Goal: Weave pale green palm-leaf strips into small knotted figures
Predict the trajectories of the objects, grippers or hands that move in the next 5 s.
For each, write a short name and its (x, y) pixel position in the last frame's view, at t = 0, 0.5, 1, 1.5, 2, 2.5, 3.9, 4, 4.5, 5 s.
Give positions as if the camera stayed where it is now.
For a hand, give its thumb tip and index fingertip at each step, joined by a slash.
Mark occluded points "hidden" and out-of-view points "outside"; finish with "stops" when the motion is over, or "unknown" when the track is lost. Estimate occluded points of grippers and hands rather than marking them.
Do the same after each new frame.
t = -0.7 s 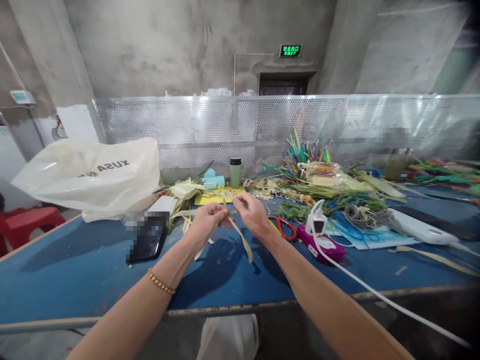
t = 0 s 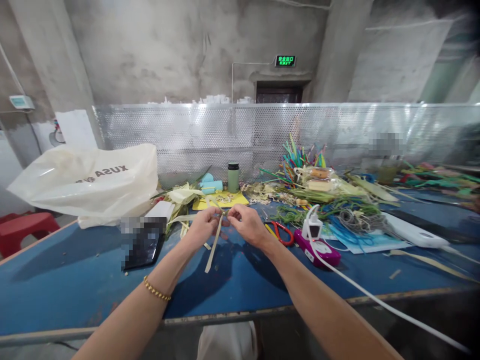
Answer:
left hand: (224, 221)/(229, 218) (225, 220)/(225, 222) (226, 215)/(221, 223) (225, 216)/(218, 223) (222, 213)/(214, 221) (223, 214)/(219, 216) (224, 213)/(219, 222) (223, 212)/(220, 219) (227, 213)/(227, 223) (229, 215)/(224, 222)
right hand: (231, 218)/(230, 220) (225, 221)/(228, 222) (226, 219)/(227, 222) (225, 221)/(228, 227) (223, 220)/(226, 226) (222, 220)/(225, 229) (219, 226)/(220, 234) (220, 221)/(223, 230) (226, 209)/(233, 216) (227, 206)/(232, 218)

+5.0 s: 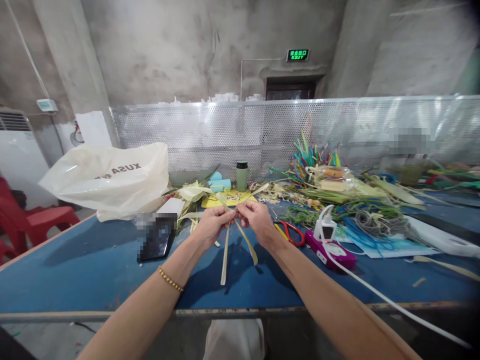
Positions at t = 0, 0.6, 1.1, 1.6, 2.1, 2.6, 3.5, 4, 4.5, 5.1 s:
pale green knotted palm-leaf strip: (234, 213) (234, 213) (235, 216) (237, 216) (240, 221) (240, 223) (230, 214) (229, 215) (232, 213) (234, 212)
left hand: (238, 213)/(233, 220) (239, 215)/(235, 221) (240, 220)/(235, 226) (241, 217)/(238, 223) (243, 223)/(237, 227) (244, 225)/(238, 228) (233, 213)/(230, 218) (232, 212)/(227, 218) (235, 215)/(232, 222) (237, 215)/(233, 221)
right hand: (236, 205)/(241, 216) (237, 206)/(242, 216) (244, 197)/(243, 210) (235, 208)/(238, 216) (235, 209)/(240, 216) (234, 210)/(239, 216) (232, 215)/(236, 225) (232, 216)/(236, 226) (235, 206)/(240, 216) (236, 207)/(242, 215)

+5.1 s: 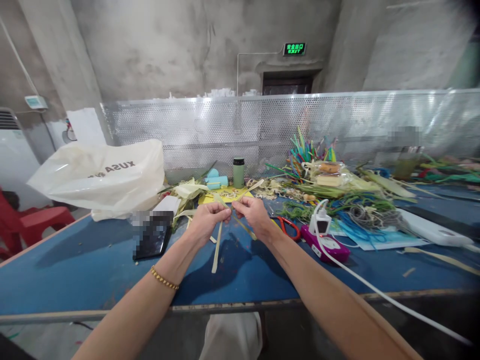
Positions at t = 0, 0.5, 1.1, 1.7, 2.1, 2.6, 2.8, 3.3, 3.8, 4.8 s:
pale green knotted palm-leaf strip: (229, 208) (223, 206) (223, 210) (223, 214) (223, 215) (222, 216) (222, 215) (230, 213) (228, 215) (227, 211)
left hand: (233, 211)/(229, 218) (226, 205)/(221, 209) (226, 210)/(224, 212) (228, 208)/(222, 216) (229, 211)/(220, 218) (229, 211)/(217, 218) (227, 208)/(220, 213) (232, 213)/(232, 215) (235, 218)/(229, 221) (228, 209)/(225, 215)
right hand: (231, 203)/(238, 211) (237, 196)/(238, 207) (226, 214)/(227, 222) (224, 222)/(227, 230) (226, 228)/(231, 234) (223, 229)/(229, 237) (224, 219)/(229, 230) (228, 205)/(232, 209) (228, 209)/(233, 213) (228, 216)/(231, 219)

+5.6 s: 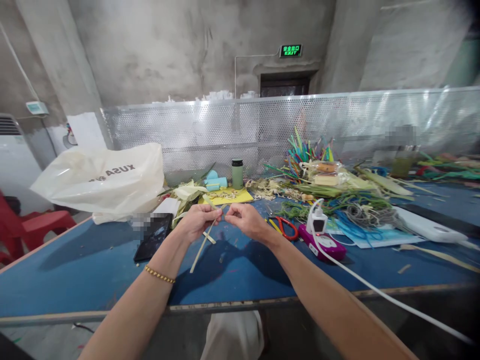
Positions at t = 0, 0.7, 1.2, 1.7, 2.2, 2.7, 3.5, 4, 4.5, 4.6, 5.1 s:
pale green knotted palm-leaf strip: (223, 213) (231, 213) (233, 217) (234, 218) (226, 213) (226, 211) (224, 212) (225, 208) (218, 211) stops
left hand: (225, 212)/(220, 217) (235, 216)/(230, 223) (241, 223)/(233, 227) (240, 223)/(232, 227) (230, 210)/(227, 218) (231, 215)/(226, 221) (226, 209)/(228, 214) (226, 208)/(221, 215) (222, 203)/(218, 210) (224, 204)/(220, 211) (220, 210)/(220, 212)
right hand: (227, 219)/(229, 222) (228, 206)/(234, 212) (228, 208)/(234, 213) (228, 207)/(233, 212) (229, 212)/(232, 218) (228, 211)/(234, 219) (236, 201)/(236, 207) (230, 210)/(231, 216) (223, 215)/(227, 222) (223, 217)/(225, 224) (227, 213)/(226, 218)

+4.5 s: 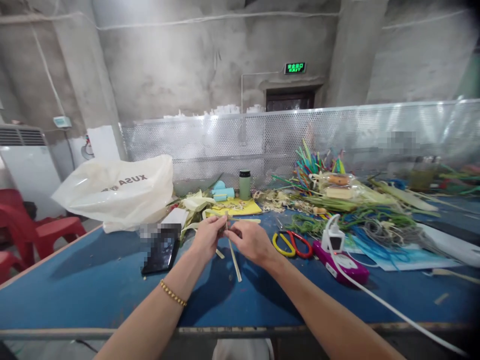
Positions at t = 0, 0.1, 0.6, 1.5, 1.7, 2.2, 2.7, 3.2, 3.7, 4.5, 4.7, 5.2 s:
pale green knotted palm-leaf strip: (227, 225) (229, 225) (229, 224) (243, 230) (242, 231) (242, 233) (232, 224) (236, 229) (236, 223) (238, 228) (242, 230) (244, 231)
left hand: (231, 217)/(227, 224) (232, 218)/(229, 225) (228, 223)/(228, 226) (247, 235)/(243, 242) (248, 236)/(241, 241) (244, 239)/(240, 246) (234, 225)/(232, 230) (233, 223)/(230, 227) (235, 226)/(233, 233) (241, 233)/(241, 239) (242, 234)/(242, 238) (244, 237)/(244, 239)
right hand: (231, 230)/(235, 237) (231, 232)/(233, 239) (235, 228)/(234, 233) (241, 221)/(243, 219) (238, 220)/(242, 219) (238, 219)/(237, 218) (241, 221)/(241, 222) (245, 216)/(247, 215) (244, 222)/(241, 215) (239, 220)/(239, 219) (243, 215)/(245, 218) (243, 213)/(244, 216)

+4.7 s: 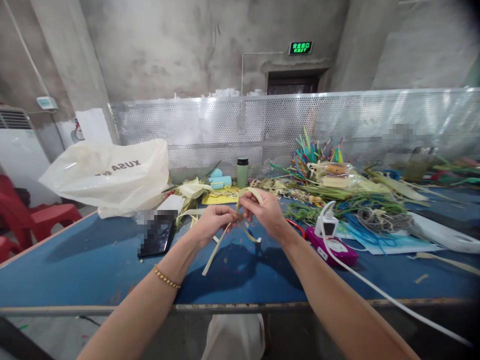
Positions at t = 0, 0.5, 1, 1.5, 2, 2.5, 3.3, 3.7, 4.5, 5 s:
right hand: (240, 200)/(242, 203) (241, 198)/(242, 201) (238, 204)/(240, 212) (237, 215)/(239, 216) (238, 207)/(233, 209) (236, 204)/(241, 209) (234, 208)/(234, 211) (235, 206)/(237, 209) (232, 211)/(239, 216) (231, 209)/(237, 215)

